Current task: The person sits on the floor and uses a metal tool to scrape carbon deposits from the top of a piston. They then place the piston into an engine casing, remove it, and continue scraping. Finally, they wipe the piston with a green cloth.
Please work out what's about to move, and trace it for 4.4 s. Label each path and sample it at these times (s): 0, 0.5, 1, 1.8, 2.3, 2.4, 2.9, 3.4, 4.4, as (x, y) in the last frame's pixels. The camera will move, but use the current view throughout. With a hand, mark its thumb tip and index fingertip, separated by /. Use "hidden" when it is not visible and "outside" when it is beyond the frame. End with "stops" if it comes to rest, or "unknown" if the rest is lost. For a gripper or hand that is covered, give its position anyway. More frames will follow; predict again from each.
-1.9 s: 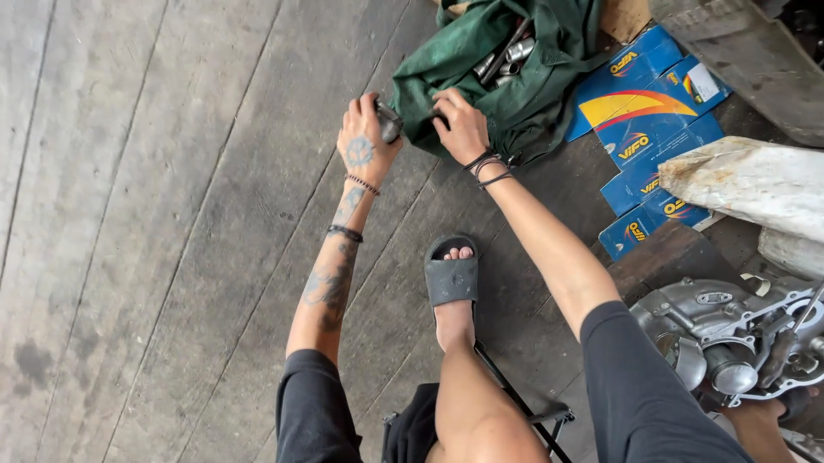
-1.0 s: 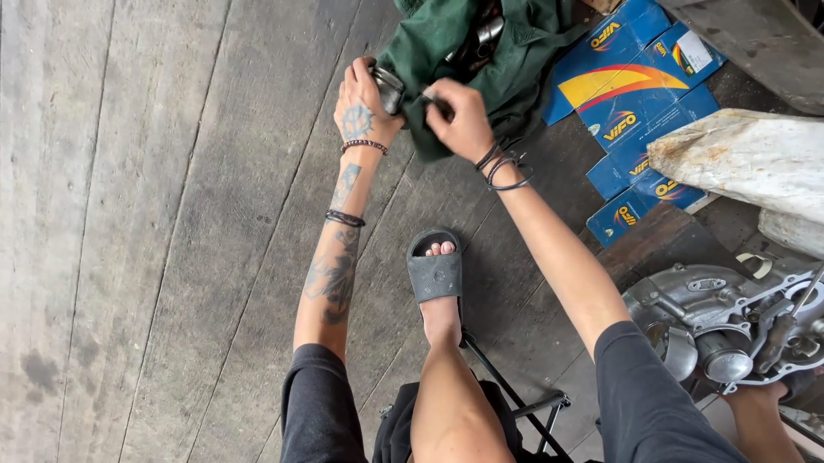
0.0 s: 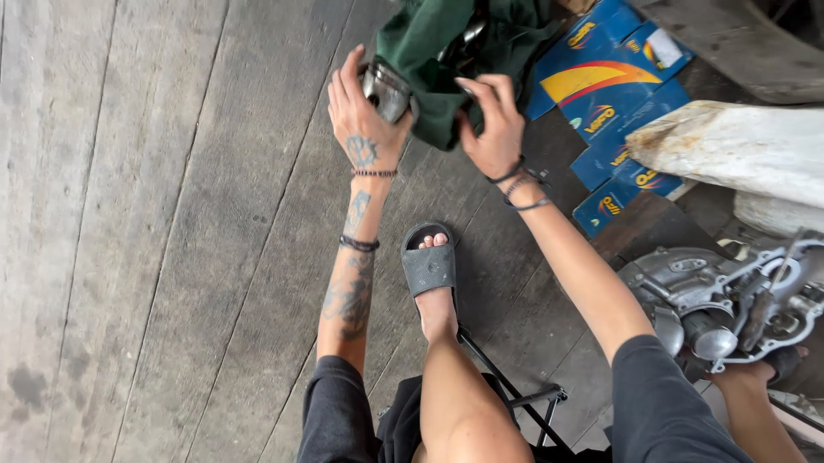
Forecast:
metal piston: (386, 91) (666, 275) outside (791, 421) outside outside outside outside outside
green cloth: (457, 62) (575, 245) stops
dark-handled wire brush scraper: (760, 319) (760, 319) (760, 319) (760, 319) (760, 319) (760, 319) (754, 318) (749, 318) outside
thin metal pick: (466, 87) (678, 265) (721, 308) (695, 361) (729, 347) (726, 341) hidden hidden hidden
left hand: (410, 96)/(360, 51) (695, 316)/(694, 220) outside outside/(803, 383) outside outside outside outside outside
right hand: (460, 106)/(459, 80) (679, 278)/(694, 261) (716, 317)/(727, 311) (693, 372)/(693, 371) (733, 347)/(718, 343) (728, 340)/(714, 334) (721, 341)/(758, 331) (731, 313)/(754, 322) outside

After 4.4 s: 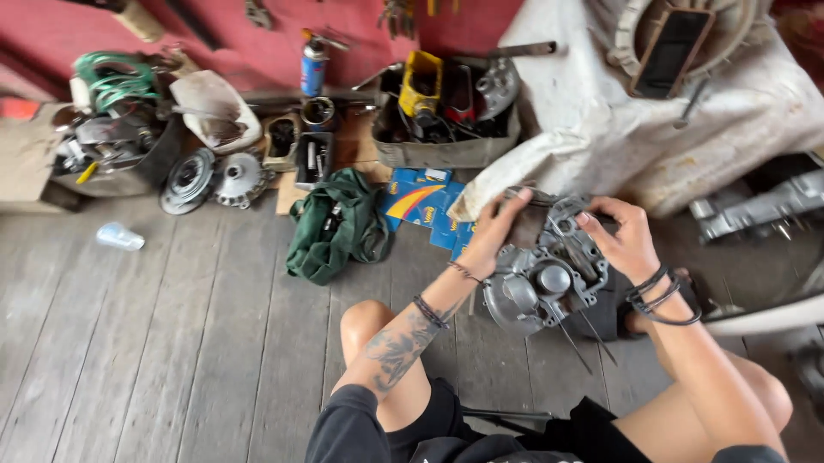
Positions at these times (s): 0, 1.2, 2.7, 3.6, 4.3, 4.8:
dark-handled wire brush scraper: (586, 212) (582, 208) (577, 209) (572, 220) (579, 213) (559, 226)
left hand: (537, 183)/(516, 188) (533, 207)/(532, 180) (527, 202)/(522, 180) (531, 206)/(521, 182) (511, 185)/(537, 189) (519, 193)/(528, 186)
right hand: (577, 210)/(578, 216) (556, 217)/(569, 202) (553, 228)/(569, 206) (543, 239)/(561, 218) (566, 212)/(569, 201) (549, 230)/(550, 218)

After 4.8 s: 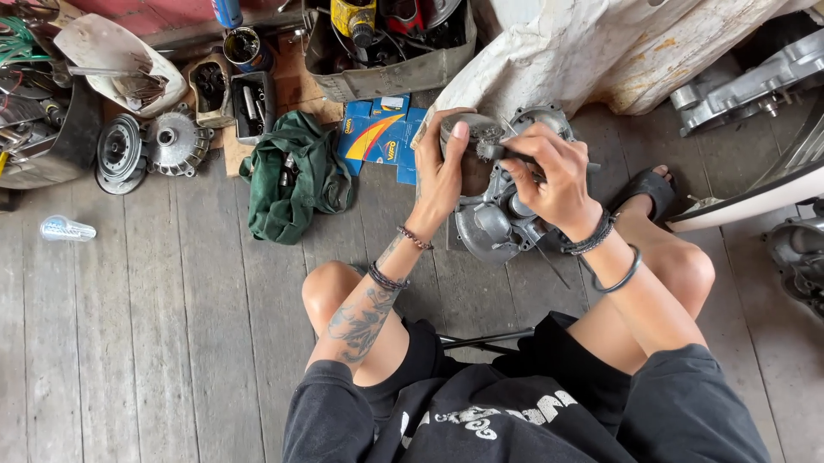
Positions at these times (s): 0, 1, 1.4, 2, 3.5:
metal piston: (470, 148) (472, 153) (466, 152) (467, 150) (491, 132)
dark-handled wire brush scraper: (512, 153) (533, 140) (542, 137) (536, 151) (553, 144)
left hand: (460, 122)/(473, 109) (459, 133)/(480, 109) (475, 145)/(473, 121) (473, 149)/(476, 123) (487, 145)/(478, 100)
right hand: (501, 160)/(501, 145) (519, 160)/(514, 139) (517, 171)/(529, 135) (512, 195)/(525, 156) (523, 178)/(544, 145)

